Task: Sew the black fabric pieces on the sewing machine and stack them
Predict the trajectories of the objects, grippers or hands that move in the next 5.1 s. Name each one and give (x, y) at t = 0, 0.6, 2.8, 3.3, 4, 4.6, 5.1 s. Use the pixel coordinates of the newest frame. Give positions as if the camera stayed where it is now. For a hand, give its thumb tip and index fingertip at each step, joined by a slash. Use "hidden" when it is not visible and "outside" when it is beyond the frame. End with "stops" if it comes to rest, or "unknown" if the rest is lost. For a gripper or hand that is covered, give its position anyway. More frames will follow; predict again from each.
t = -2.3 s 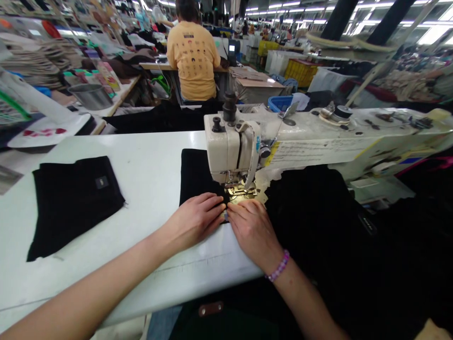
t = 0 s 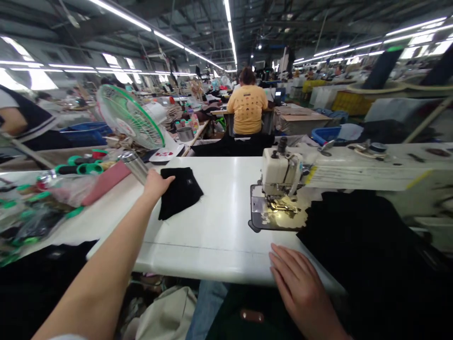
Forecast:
black fabric piece with label: (361, 246) (361, 246) (297, 311) (301, 336) (304, 323) (278, 296) (284, 277)
left hand: (175, 175)/(163, 170) (265, 237)/(267, 215) (291, 292)/(297, 295) (291, 286)/(297, 302) (290, 268)/(301, 263) (245, 236)/(241, 233) (265, 241)/(273, 218)
right hand: (281, 271)/(269, 259) (364, 265)/(370, 256) unknown

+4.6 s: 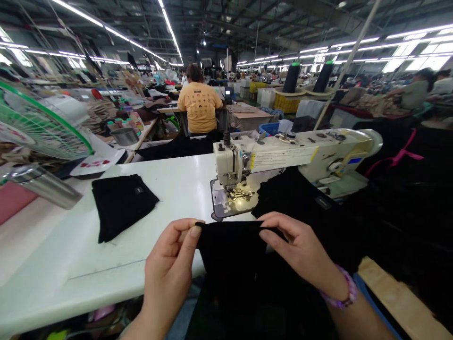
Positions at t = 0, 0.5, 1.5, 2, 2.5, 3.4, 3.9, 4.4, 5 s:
black fabric piece with label: (232, 264) (235, 248) (222, 242) (221, 237) (222, 241) (213, 229) (211, 235) (214, 232) (221, 236)
left hand: (199, 226)/(198, 226) (218, 225)/(222, 204) (224, 197)/(222, 201) (224, 194)/(223, 199) (223, 194)/(223, 196) (202, 286)/(203, 293) (204, 288)/(205, 302) (199, 282)/(204, 304) (202, 285)/(209, 298)
right hand: (262, 232)/(259, 234) (244, 221)/(240, 209) (235, 225)/(231, 219) (233, 222)/(230, 215) (233, 221)/(230, 216) (217, 280)/(207, 281) (212, 283)/(198, 281) (223, 272)/(207, 268) (246, 250)/(248, 265)

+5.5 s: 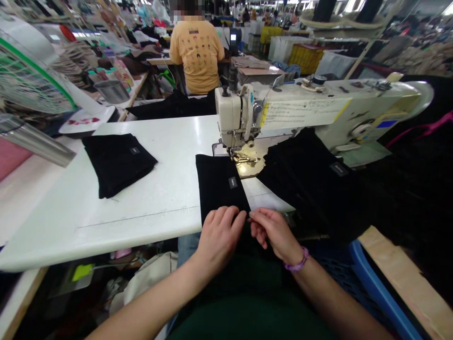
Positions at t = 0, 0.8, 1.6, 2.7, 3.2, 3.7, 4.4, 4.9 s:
black fabric piece with label: (221, 192) (215, 183) (212, 162) (204, 144) (196, 156) (122, 143) (125, 161) (125, 161)
black fabric piece with label: (303, 170) (303, 170) (303, 170) hidden (313, 197) (238, 186) (231, 217) (237, 215)
left hand: (238, 227)/(243, 214) (239, 205)/(243, 191) (234, 188)/(239, 185) (226, 165)/(230, 161) (186, 146)/(178, 147) (165, 132)/(157, 129) (240, 198)/(242, 203) (230, 187)/(231, 173)
right hand: (248, 212)/(249, 223) (248, 215)/(241, 217) (267, 180)/(262, 177) unknown

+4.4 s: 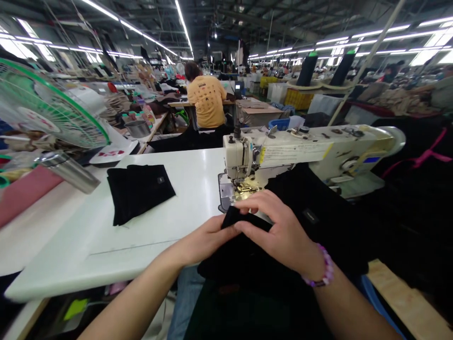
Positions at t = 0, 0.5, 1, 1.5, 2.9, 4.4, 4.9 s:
black fabric piece with label: (237, 247) (241, 246) (241, 255) (236, 241) (227, 234) (225, 224) (223, 222)
left hand: (245, 228)/(247, 233) (236, 218)/(238, 206) (235, 217)/(241, 220) (201, 206)/(197, 207) (230, 189)/(229, 193) (202, 263)/(200, 261) (210, 275)/(210, 275)
right hand: (239, 222)/(236, 209) (243, 215)/(247, 217) (244, 218)/(242, 222) (265, 208)/(261, 208) (242, 216)/(235, 213) (236, 269)/(218, 256) (221, 267)/(212, 263)

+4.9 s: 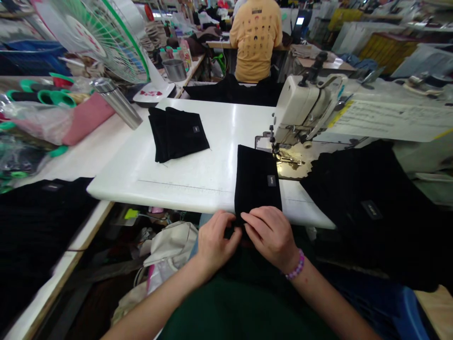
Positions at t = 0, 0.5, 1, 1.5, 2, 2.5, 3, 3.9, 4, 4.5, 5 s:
black fabric piece with label: (257, 183) (257, 184) (259, 189) (260, 187) (263, 183) (263, 170) (262, 164) (262, 139) (262, 137) (261, 127) (254, 129)
left hand: (235, 225)/(236, 226) (237, 227)/(238, 229) (234, 219)/(231, 233) (233, 218)/(228, 236) (274, 222)/(277, 217) (280, 211)/(289, 196) (276, 198)/(282, 186) (273, 173)/(275, 171) (273, 170)/(274, 168) (272, 155)/(273, 156) (266, 159)/(267, 145)
right hand: (249, 223)/(241, 217) (248, 226)/(237, 218) (279, 217)/(280, 216) (281, 211)/(279, 223) (285, 212)/(280, 225) (286, 218)/(278, 217) (283, 205)/(275, 205) (276, 174)/(270, 172) (276, 173)/(270, 171) (280, 179)/(270, 176) (340, 185)/(345, 182)

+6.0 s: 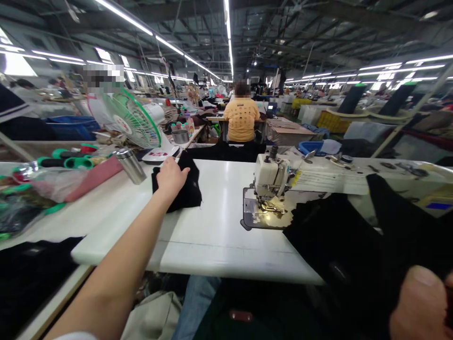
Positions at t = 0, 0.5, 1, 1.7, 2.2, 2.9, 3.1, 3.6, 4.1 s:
black fabric piece with label: (308, 257) (283, 269) (240, 287) (267, 263) (268, 248) (272, 260) (279, 272) (273, 283) (269, 284)
left hand: (188, 169)/(177, 161) (257, 233)/(261, 231) (264, 245)/(273, 247) (251, 242)/(271, 231) (250, 245)/(271, 235) (262, 262)/(278, 243) (265, 241)/(278, 229) (271, 232)/(276, 235) (272, 244)/(276, 246)

